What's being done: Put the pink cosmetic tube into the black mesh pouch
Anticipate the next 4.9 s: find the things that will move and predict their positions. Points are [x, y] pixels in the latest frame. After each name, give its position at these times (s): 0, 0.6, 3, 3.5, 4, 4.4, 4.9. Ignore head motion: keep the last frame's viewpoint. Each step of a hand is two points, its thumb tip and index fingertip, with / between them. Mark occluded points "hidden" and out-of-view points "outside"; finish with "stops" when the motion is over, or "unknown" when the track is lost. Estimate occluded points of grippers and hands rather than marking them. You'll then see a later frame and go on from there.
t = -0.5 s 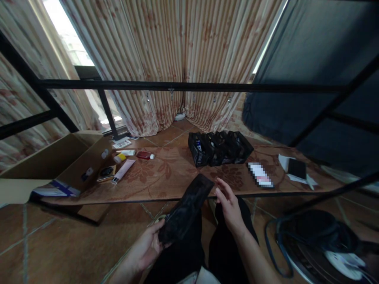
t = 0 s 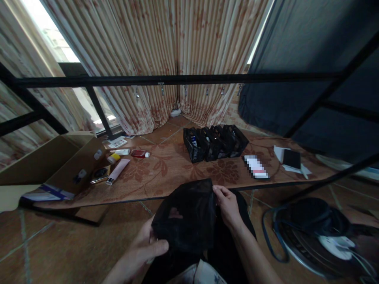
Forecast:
black mesh pouch: [185, 216] [171, 207] [187, 222] [162, 198] [182, 214] [184, 208] [176, 217]
left hand: [166, 241]/[171, 215] [163, 210]/[161, 200] unknown
right hand: [213, 186]/[212, 190] [201, 194]/[195, 186] [210, 201]/[210, 207] [218, 196]/[215, 191] [202, 194]/[199, 187] [207, 191]/[206, 195] [198, 197]/[194, 198]

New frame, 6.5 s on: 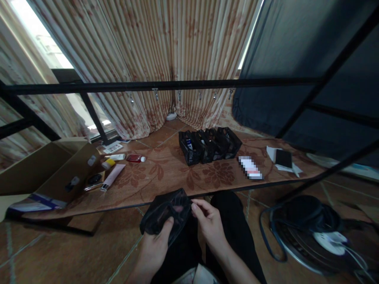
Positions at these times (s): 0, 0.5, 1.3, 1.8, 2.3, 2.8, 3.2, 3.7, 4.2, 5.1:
black mesh pouch: [167, 214] [169, 212] [181, 201] [185, 203] [180, 194] [170, 170] [173, 168] [172, 170] stops
pink cosmetic tube: [113, 176] [113, 176] [113, 176] [113, 176] [113, 176] [113, 176] [113, 176] [113, 176] [113, 176] [140, 177]
right hand: [192, 204]/[189, 202] [197, 202]/[196, 209] [190, 212]/[190, 194] [210, 203]/[206, 190] [205, 195]/[198, 197] [182, 180]/[173, 176] [167, 191]/[165, 180] [168, 187]/[164, 182] [166, 187]/[162, 182] [162, 189]/[160, 185]

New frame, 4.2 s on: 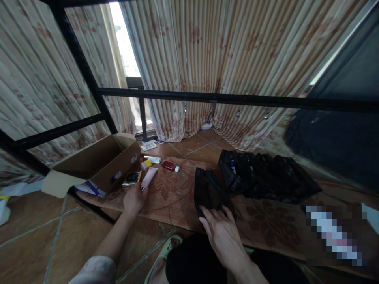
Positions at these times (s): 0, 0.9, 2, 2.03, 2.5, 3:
pink cosmetic tube: [149, 178] [184, 203] [218, 206] [218, 207] [213, 191] hidden
left hand: [147, 188]/[144, 186] [175, 223]/[182, 222] [225, 204]/[221, 201] [226, 206]/[221, 201] [218, 205]/[214, 192] unknown
right hand: [204, 218]/[199, 208] [199, 219]/[196, 211] [197, 221]/[194, 214] [198, 221]/[194, 214] [197, 221]/[193, 218] [200, 222]/[197, 217]

